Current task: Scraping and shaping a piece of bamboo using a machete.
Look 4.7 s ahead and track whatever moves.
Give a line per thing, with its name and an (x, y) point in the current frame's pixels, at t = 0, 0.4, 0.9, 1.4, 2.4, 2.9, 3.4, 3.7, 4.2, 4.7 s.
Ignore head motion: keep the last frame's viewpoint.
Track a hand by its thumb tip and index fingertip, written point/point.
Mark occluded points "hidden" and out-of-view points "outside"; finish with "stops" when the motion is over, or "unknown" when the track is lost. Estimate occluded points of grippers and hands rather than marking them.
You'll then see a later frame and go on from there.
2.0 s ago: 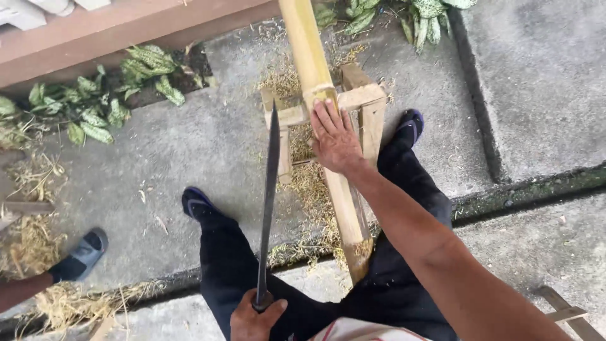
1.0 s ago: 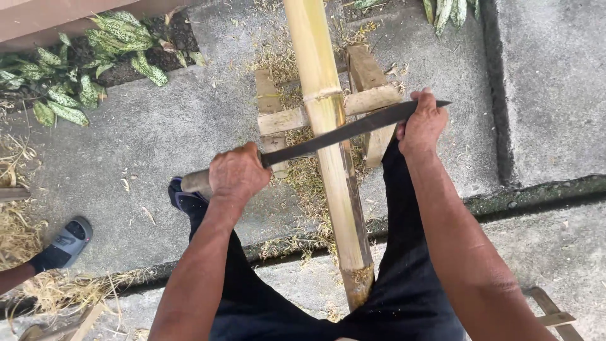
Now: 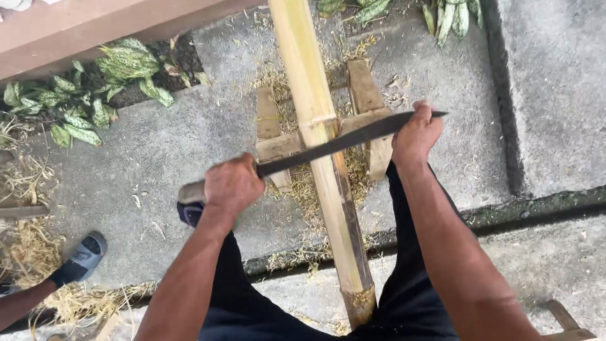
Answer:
long dark machete: (311, 153) (307, 136) (308, 151) (311, 142) (306, 148) (298, 162) (296, 143) (300, 156) (297, 141) (292, 143)
left hand: (263, 169)/(245, 170) (253, 150)/(248, 153) (253, 162)/(245, 163) (256, 172)/(246, 174) (250, 164)/(241, 162) (247, 179)/(241, 180) (250, 164)/(240, 163) (252, 174)/(247, 171) (250, 168)/(243, 171) (242, 162)/(240, 161)
right hand: (427, 93)/(418, 100) (423, 82)/(417, 91) (418, 94)/(413, 100) (420, 87)/(414, 93) (424, 96)/(416, 105) (366, 116)/(384, 112) (359, 93)/(383, 103) (360, 98)/(388, 112) (367, 94)/(390, 112) (353, 85)/(371, 93)

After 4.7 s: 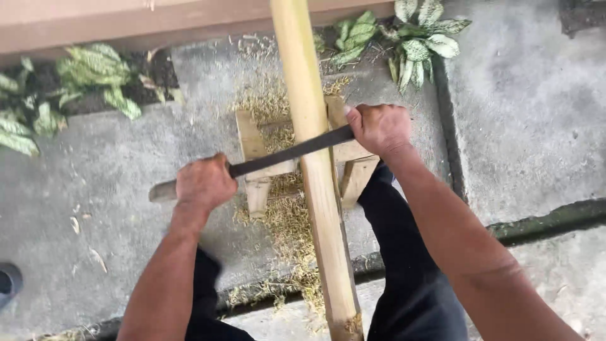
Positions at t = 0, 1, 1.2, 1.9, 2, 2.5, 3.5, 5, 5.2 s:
long dark machete: (282, 155) (275, 163) (275, 156) (273, 181) (273, 190) (272, 180) (269, 139) (267, 145) (268, 155)
left hand: (226, 169)/(223, 169) (220, 169)/(216, 176) (223, 170)/(218, 176) (223, 215)/(216, 203) (223, 206)/(218, 196) (224, 194)/(219, 192) (245, 175)/(235, 175) (251, 159)/(223, 173) (254, 152)/(224, 169)
right hand: (347, 108)/(359, 119) (353, 121)/(359, 129) (351, 115)/(362, 130) (357, 142)/(366, 155) (356, 164)/(365, 172) (350, 131)/(364, 145) (337, 117)/(342, 112) (333, 127)/(339, 120) (333, 133)/(340, 125)

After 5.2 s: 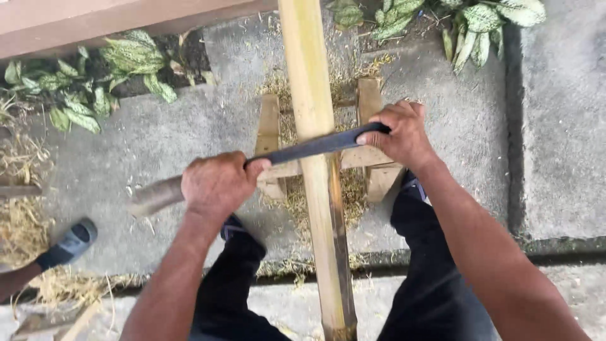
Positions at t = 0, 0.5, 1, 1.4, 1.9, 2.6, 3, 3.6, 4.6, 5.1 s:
long dark machete: (284, 154) (288, 151) (289, 160) (291, 195) (302, 195) (299, 161) (300, 181) (296, 136) (279, 185) (243, 97)
left hand: (268, 153)/(239, 168) (271, 145)/(244, 158) (265, 160)/(243, 176) (264, 201)/(240, 204) (258, 186)/(242, 194) (258, 176)/(245, 174) (264, 176)/(245, 184) (264, 163)/(245, 171) (276, 232)/(268, 235) (251, 122)/(234, 130)
right hand: (359, 131)/(368, 122) (361, 128)/(372, 121) (362, 136)/(375, 125) (380, 162)/(386, 154) (387, 152)/(389, 152) (393, 133)/(389, 136) (393, 131)/(388, 131) (392, 118)/(390, 123) (374, 28)/(371, 29) (347, 77)/(382, 38)

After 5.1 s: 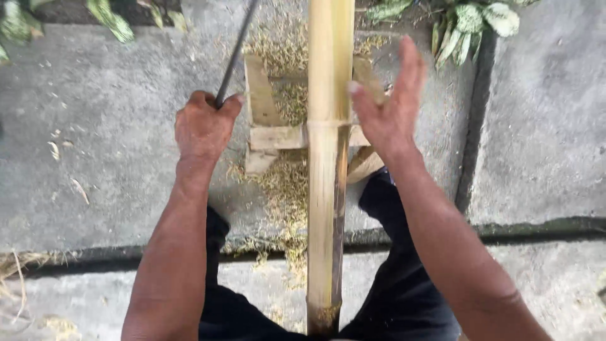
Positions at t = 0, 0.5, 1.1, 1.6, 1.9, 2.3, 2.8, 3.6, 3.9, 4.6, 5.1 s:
long dark machete: (233, 59) (297, 104) (310, 106) (323, 94) (323, 93) (327, 92) (234, 209) (250, 209) (276, 223) (314, 213) (312, 194)
thick yellow bamboo pole: (328, 172) (319, 180) (329, 189) (337, 203) (340, 202) (343, 199) (342, 181) (365, 182) (377, 187) (377, 190) (379, 168)
left hand: (242, 93)/(217, 99) (316, 122)/(283, 107) (340, 109)/(321, 94) (345, 131)/(314, 118) (341, 133)/(315, 120) (343, 139)/(314, 128) (273, 259)/(260, 262) (287, 255)/(280, 251) (300, 261)/(293, 257) (323, 268)/(306, 253) (319, 239)/(310, 235)

